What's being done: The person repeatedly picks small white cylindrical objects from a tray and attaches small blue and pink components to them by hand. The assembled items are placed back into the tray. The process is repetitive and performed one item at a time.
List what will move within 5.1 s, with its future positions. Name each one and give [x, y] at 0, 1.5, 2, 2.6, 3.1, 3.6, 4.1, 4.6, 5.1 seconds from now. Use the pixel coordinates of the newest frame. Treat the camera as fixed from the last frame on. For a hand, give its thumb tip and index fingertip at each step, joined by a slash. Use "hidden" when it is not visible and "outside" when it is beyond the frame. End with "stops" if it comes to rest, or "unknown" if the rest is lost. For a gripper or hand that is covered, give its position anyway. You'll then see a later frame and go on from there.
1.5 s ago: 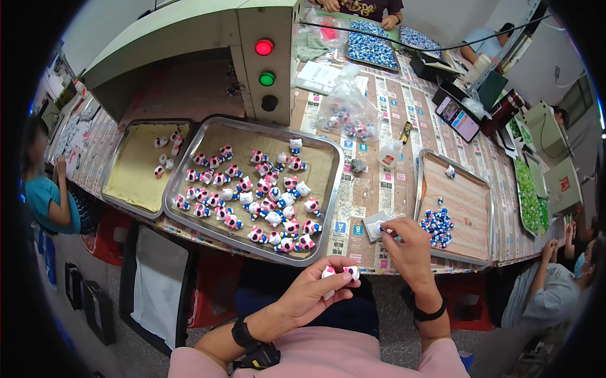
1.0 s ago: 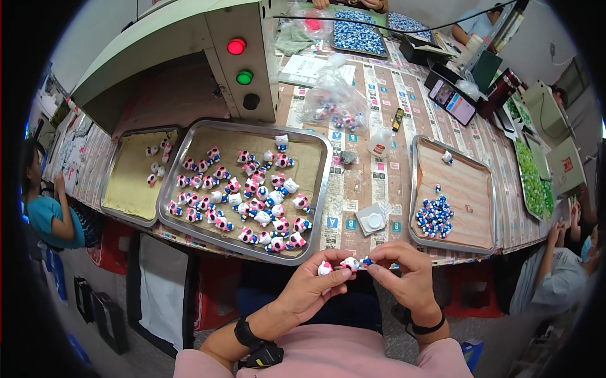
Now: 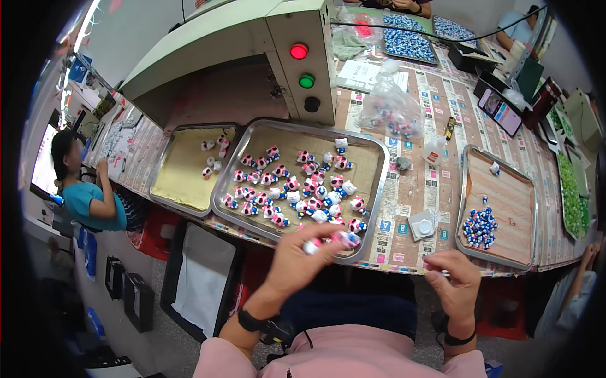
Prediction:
white and pink toy head: [312, 247] [390, 269] [386, 269] [384, 273] [391, 270] [392, 276] [395, 279] [354, 219] hidden
small blue toy body: hidden [447, 251] [436, 236] [427, 226] [411, 263] [402, 276] [404, 279] [363, 221] hidden
left hand: [340, 245]/[341, 230] [384, 270]/[398, 255] [377, 270]/[390, 254] [375, 270]/[391, 260] [386, 274]/[391, 261] [391, 281]/[391, 270] [393, 282]/[394, 272] [356, 227]/[356, 214] [350, 230]/[352, 213]
right hand: [424, 276]/[429, 260] [451, 257]/[449, 245] [438, 242]/[439, 229] [430, 229]/[429, 222] [417, 268]/[416, 254] [406, 281]/[405, 268] [405, 286]/[407, 273] [442, 266]/[446, 252] [484, 234]/[485, 224]

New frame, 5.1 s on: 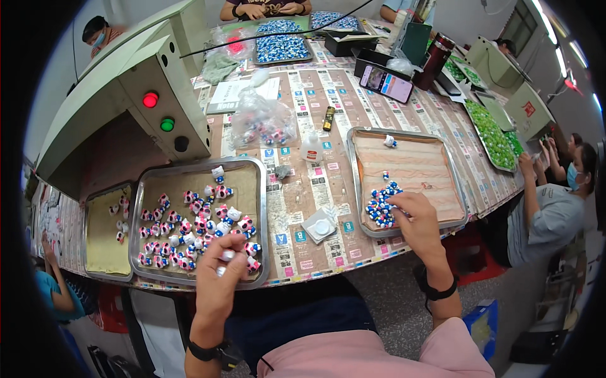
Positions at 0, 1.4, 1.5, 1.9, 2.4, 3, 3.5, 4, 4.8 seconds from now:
white and pink toy head: [228, 255] [299, 284] [300, 285] [303, 283] [306, 278] [310, 285] [238, 208] [245, 204] [245, 204]
small blue toy body: hidden [334, 224] [332, 223] [328, 225] [317, 274] [318, 283] [248, 209] stops
white and pink toy head: hidden hidden hidden hidden hidden [282, 297] [276, 288] [269, 277] [303, 282]
small blue toy body: hidden hidden hidden hidden hidden hidden hidden [377, 219] [354, 250]
left hand: [244, 256]/[242, 240] [291, 287]/[300, 272] [292, 287]/[302, 272] [294, 286]/[304, 271] [299, 285]/[305, 266] [308, 290]/[308, 275] [241, 216]/[239, 205] [279, 286]/[283, 267] [292, 283]/[309, 270]
right hand: [396, 210]/[392, 200] [338, 230]/[334, 220] [336, 228]/[331, 219] [333, 227]/[328, 221] [322, 277]/[316, 268] [320, 288]/[315, 277] [362, 254]/[359, 242] [384, 224]/[384, 214] [358, 250]/[352, 241]

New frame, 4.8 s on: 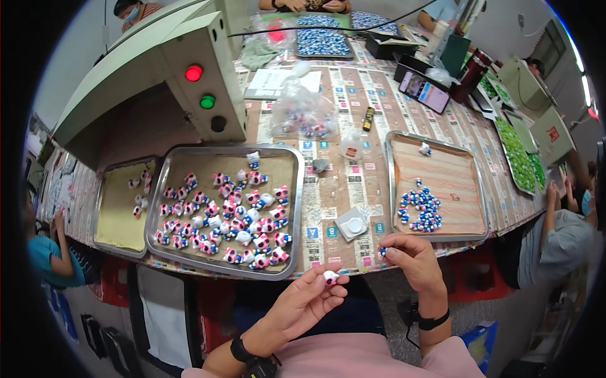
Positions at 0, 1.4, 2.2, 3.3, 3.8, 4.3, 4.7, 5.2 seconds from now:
white and pink toy head: [330, 278] [334, 280] [334, 289] [328, 285] [254, 183] hidden hidden hidden
small blue toy body: [383, 251] [347, 274] [344, 290] [342, 288] hidden hidden hidden hidden
left hand: [320, 278]/[337, 266] [326, 283]/[334, 268] [343, 299]/[339, 281] [329, 294]/[332, 274] [254, 197]/[253, 176] [155, 201]/[128, 175] [153, 201]/[148, 189] [121, 215]/[127, 201]
right hand: [388, 252]/[382, 243] [355, 277]/[352, 264] [350, 295]/[348, 286] [351, 299]/[346, 277] [349, 295]/[345, 280] [334, 302]/[331, 290] [328, 304]/[324, 293] [373, 270]/[373, 259]

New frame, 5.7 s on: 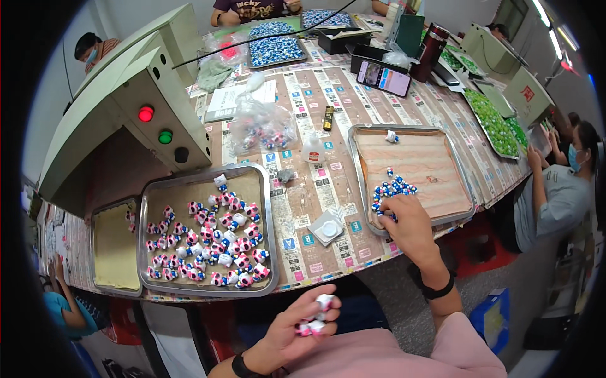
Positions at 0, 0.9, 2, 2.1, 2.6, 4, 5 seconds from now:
white and pink toy head: [325, 302] [330, 284] [319, 282] [319, 284] [322, 287] [323, 286] [171, 244]
small blue toy body: hidden hidden [362, 245] [357, 241] [335, 229] [331, 282] [179, 241]
white and pink toy head: [316, 327] [324, 309] [315, 309] [314, 309] [315, 314] hidden hidden
white and pink toy head: [303, 329] [311, 314] [304, 314] [304, 315] [305, 320] hidden hidden
left hand: [311, 303]/[327, 287] [318, 285]/[332, 273] [310, 283]/[323, 269] [311, 284]/[322, 270] [314, 292]/[323, 275] [323, 292]/[321, 279] [178, 249]/[173, 238]
right hand: [385, 218]/[386, 208] [388, 213]/[387, 202] [363, 250]/[357, 239] [360, 247]/[355, 235] [341, 231]/[336, 223] [339, 286]/[333, 276] [346, 288]/[342, 280]

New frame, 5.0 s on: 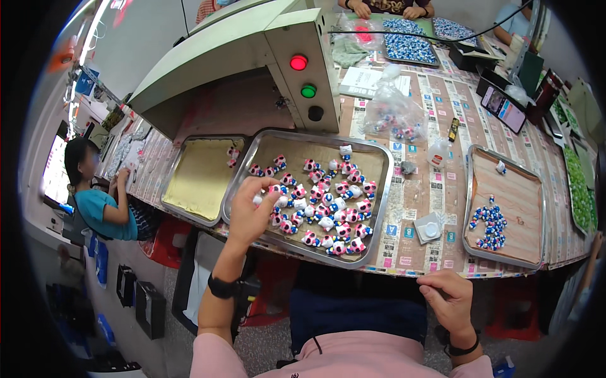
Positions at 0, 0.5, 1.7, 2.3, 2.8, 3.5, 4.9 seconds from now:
small blue toy body: hidden hidden [474, 234] [446, 238] [432, 230] [418, 278] hidden
white and pink toy head: hidden hidden hidden hidden hidden [392, 281] [303, 242]
white and pink toy head: hidden hidden [388, 296] [383, 300] [378, 303] hidden hidden
left hand: [280, 197]/[278, 185] [272, 189]/[270, 198] [397, 276]/[407, 266] [390, 273]/[403, 272] [388, 280]/[401, 273] [402, 280]/[409, 272] [315, 248]/[314, 235]
right hand: [422, 288]/[423, 279] [447, 276]/[450, 268] [473, 241]/[475, 231] [448, 246]/[448, 235] [438, 233]/[436, 225] [422, 283]/[423, 271] [492, 254]/[495, 243]

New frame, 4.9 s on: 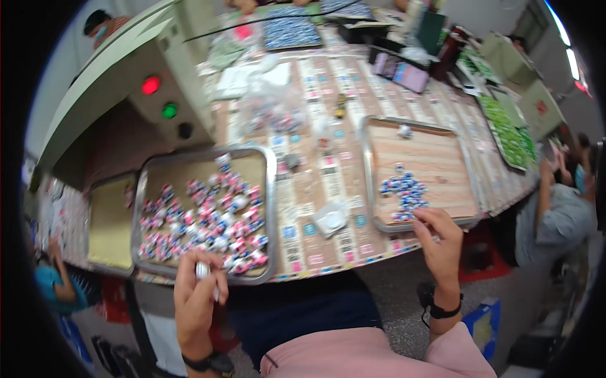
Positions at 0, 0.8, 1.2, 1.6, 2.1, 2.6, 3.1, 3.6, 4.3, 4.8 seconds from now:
white and pink toy head: [203, 270] [326, 292] [311, 277] [311, 282] [316, 280] [322, 282] [318, 293] [186, 266] hidden hidden
small blue toy body: hidden [389, 196] [375, 237] [346, 222] [339, 237] [330, 281] [326, 294] [195, 267] hidden hidden
white and pink toy head: hidden [313, 312] [303, 299] [303, 305] [305, 303] [300, 302] [294, 301] [297, 307] [302, 315] [313, 290]
white and pink toy head: hidden [302, 317] [292, 306] [294, 311] [297, 310] hidden hidden hidden hidden [295, 318]
left hand: [216, 273]/[212, 260] [315, 291]/[329, 280] [297, 273]/[315, 266] [300, 285]/[313, 270] [307, 284]/[317, 269] [315, 286]/[323, 268] [316, 297]/[320, 283] [189, 270]/[183, 255] [294, 305]/[302, 305] [305, 290]/[315, 274]
right hand: [417, 225]/[417, 214] [388, 202]/[390, 191] [377, 241]/[373, 229] [351, 229]/[349, 220] [345, 244]/[342, 234] [337, 286]/[332, 273] [332, 300]/[325, 289] [352, 272]/[351, 263] [412, 205]/[410, 198] [396, 201]/[390, 194]

